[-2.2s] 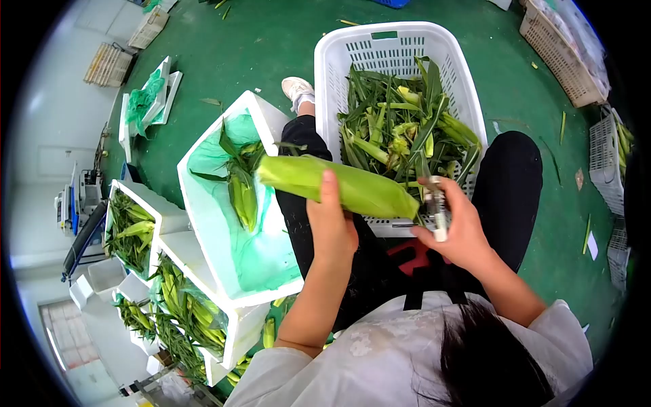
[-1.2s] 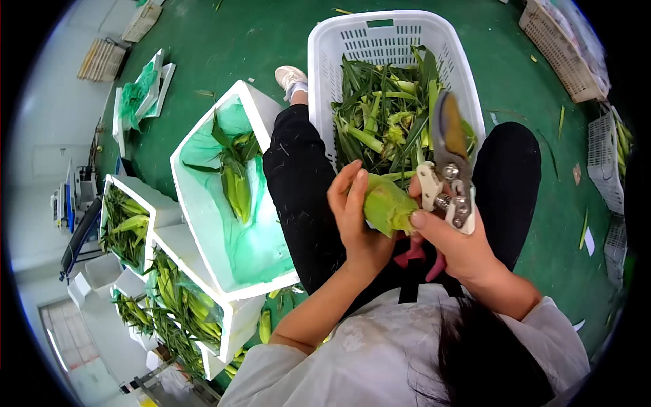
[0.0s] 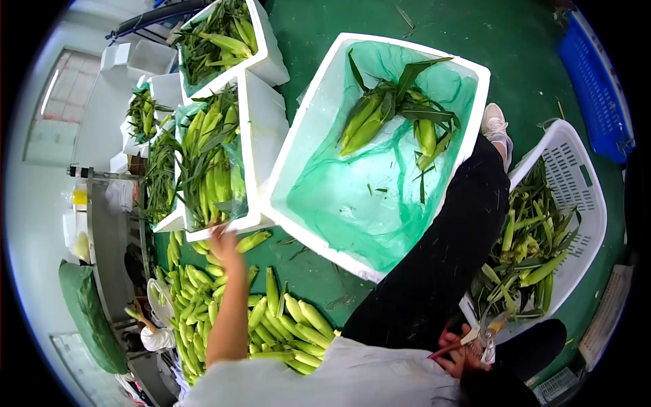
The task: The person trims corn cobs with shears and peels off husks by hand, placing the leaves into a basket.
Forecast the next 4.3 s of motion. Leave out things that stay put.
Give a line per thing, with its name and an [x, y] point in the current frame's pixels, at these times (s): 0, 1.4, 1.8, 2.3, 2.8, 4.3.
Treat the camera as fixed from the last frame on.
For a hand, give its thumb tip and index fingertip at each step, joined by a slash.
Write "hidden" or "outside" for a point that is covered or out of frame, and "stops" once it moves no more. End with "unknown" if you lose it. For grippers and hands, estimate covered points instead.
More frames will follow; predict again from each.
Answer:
pruning shears with pink handles: [478, 341] [529, 354] [516, 375] [529, 377] [519, 332] [557, 361]
green corn cob: [360, 117] [519, 301] [524, 307] [545, 301] [530, 285] [519, 319]
left hand: [229, 240]/[219, 233] [500, 336]/[530, 293] [510, 347]/[539, 309] [548, 337]/[557, 300] [550, 298]/[550, 274] [517, 351]/[528, 316]
right hand: [478, 344]/[465, 328] [512, 362]/[545, 325] [502, 388]/[506, 369] [517, 386]/[521, 367] [511, 333]/[516, 324] [545, 368]/[550, 350]

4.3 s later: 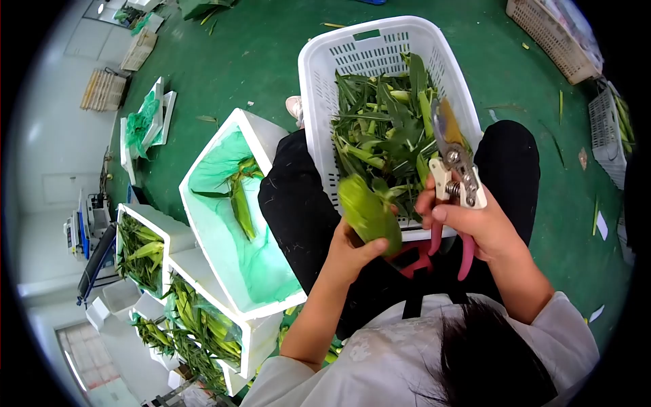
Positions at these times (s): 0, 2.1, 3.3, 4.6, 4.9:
pruning shears with pink handles: [457, 178] [430, 243] [369, 235] [437, 208] [430, 205]
green corn cob: [242, 210] [242, 210] [239, 246] [344, 173] [326, 174]
left hand: [385, 240]/[380, 199] outside [241, 262]/[247, 238] [329, 177]/[317, 146] [279, 172]/[312, 146]
right hand: [433, 211]/[428, 187] [425, 234]/[413, 243] [365, 262]/[358, 227] [414, 230]/[413, 198] [419, 232]/[420, 218]

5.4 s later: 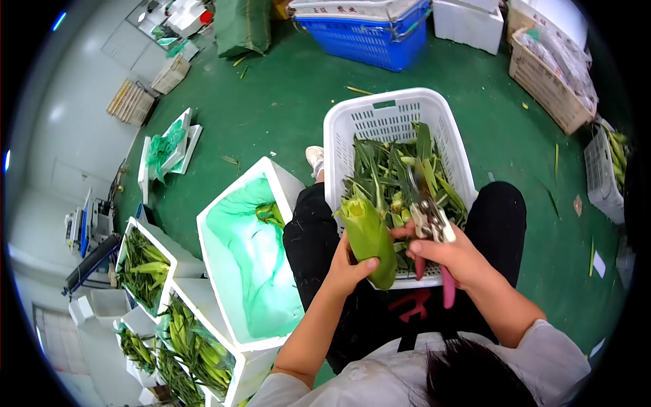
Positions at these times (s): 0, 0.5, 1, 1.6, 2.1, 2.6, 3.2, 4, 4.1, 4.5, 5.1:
pruning shears with pink handles: [431, 222] [444, 195] [427, 211] [413, 203] [432, 197] [407, 234] [446, 213] [447, 266] [441, 244] [390, 308] [418, 274]
green corn cob: [368, 239] [338, 255] [336, 254] [331, 223] [341, 230] [338, 232] [345, 245] [408, 256] [398, 259] [255, 397] hidden
left hand: [373, 259]/[374, 223] [315, 257]/[343, 235] [304, 241]/[329, 227] [326, 226]/[312, 205] [308, 231]/[317, 212] [313, 216]/[323, 208] [326, 233]/[342, 220] [407, 277]/[391, 240] [399, 282]/[384, 245] [242, 396]/[254, 385] [232, 275]/[231, 269]
right hand: [413, 246]/[406, 222] [419, 215]/[416, 195] [410, 226]/[413, 202] [396, 213]/[401, 183] [412, 207]/[417, 187] [399, 252]/[408, 217] [439, 229]/[447, 199] [425, 285]/[420, 256] [427, 269]/[423, 252] [393, 324]/[381, 308] [408, 291]/[407, 289]

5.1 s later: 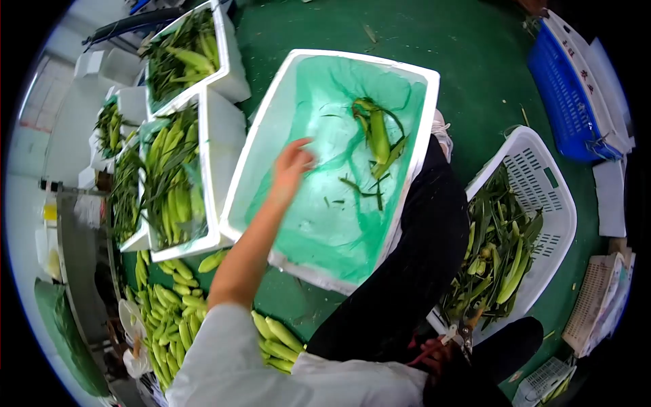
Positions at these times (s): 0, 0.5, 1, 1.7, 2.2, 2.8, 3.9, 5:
pruning shears with pink handles: [460, 338] [458, 330] [490, 349] [503, 352] [508, 347] [487, 347] [496, 339] [527, 375]
green corn cob: [378, 135] [370, 137] [499, 264] [501, 320] [504, 318] [485, 269] [486, 293] [493, 348]
left hand: [299, 156]/[302, 147] [370, 133]/[374, 136] [472, 313]/[498, 257] [473, 331]/[516, 320] [517, 340]/[514, 299] [486, 260]/[491, 251] [501, 297]/[491, 269] [479, 374]/[494, 339]
right hand: [444, 345]/[436, 333] [467, 331]/[466, 315] [468, 361]/[509, 323] [490, 366]/[495, 350] [495, 353]/[508, 332] [470, 349]/[509, 333] [480, 346]/[502, 326] [512, 377]/[517, 360]

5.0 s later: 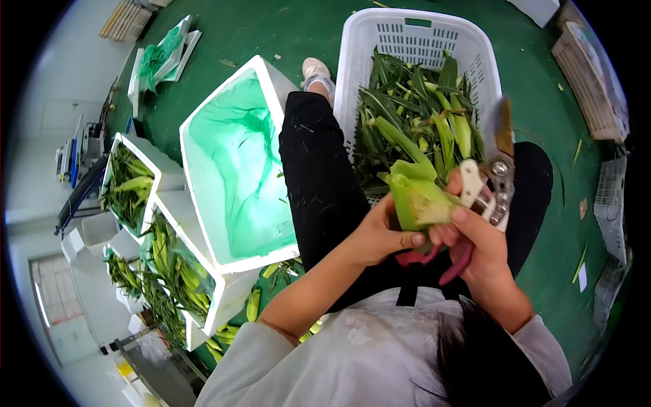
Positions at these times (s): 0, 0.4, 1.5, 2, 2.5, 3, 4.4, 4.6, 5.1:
pruning shears with pink handles: [489, 193] [494, 198] [474, 196] [517, 191] hidden [622, 163] [339, 71] [568, 76] [492, 48]
green corn cob: [417, 198] [426, 190] [437, 206] [452, 212] [620, 187] hidden hidden hidden hidden
white foam box: [239, 168] [239, 168] [239, 168] [239, 168] [239, 168] [241, 163] [326, 40] [341, 13] outside
green plastic liner bag: [242, 170] [242, 170] [242, 170] [242, 170] [242, 170] [245, 165] [321, 60] [412, 11] [464, 29]
left hand: [420, 236]/[426, 189] [425, 221]/[406, 176] [428, 197]/[426, 192] [409, 209]/[412, 192] [335, 50]/[331, 44] [269, 235]/[278, 227] [206, 155]/[170, 147] [202, 119]/[149, 109] unknown
right hand: [454, 211]/[452, 187] [458, 214]/[457, 193] [446, 207]/[458, 178] [486, 189]/[487, 173] unknown

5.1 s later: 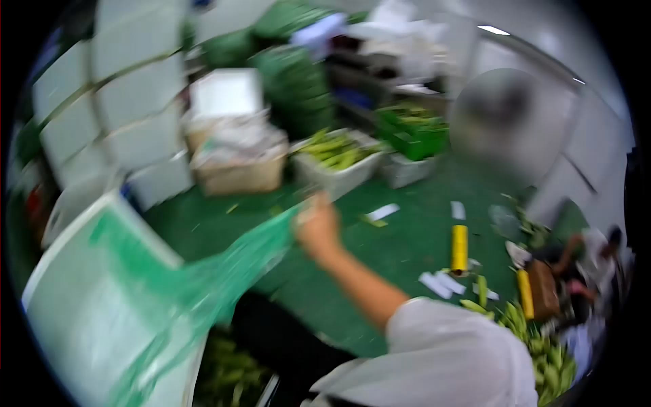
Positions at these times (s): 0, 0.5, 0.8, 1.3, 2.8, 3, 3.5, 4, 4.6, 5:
pruning shears with pink handles: [157, 312] [159, 305] [172, 320] [201, 311] [190, 284] [179, 285] [200, 289] [203, 295] [206, 304] [203, 304]
white foam box: [100, 357] [103, 331] [100, 363] hidden hidden hidden hidden hidden hidden hidden
green plastic liner bag: [141, 323] [157, 291] [163, 297] [144, 309] [183, 368] [202, 365] [203, 351] [148, 355] [203, 365] [200, 365]
white plastic basket: [234, 371] [234, 371] [234, 371] [234, 371] [234, 371] [197, 358] [198, 332] [158, 322] [208, 356] [203, 361]
bunch of corn leaves and husks: outside outside outside outside outside outside outside outside hidden [223, 399]

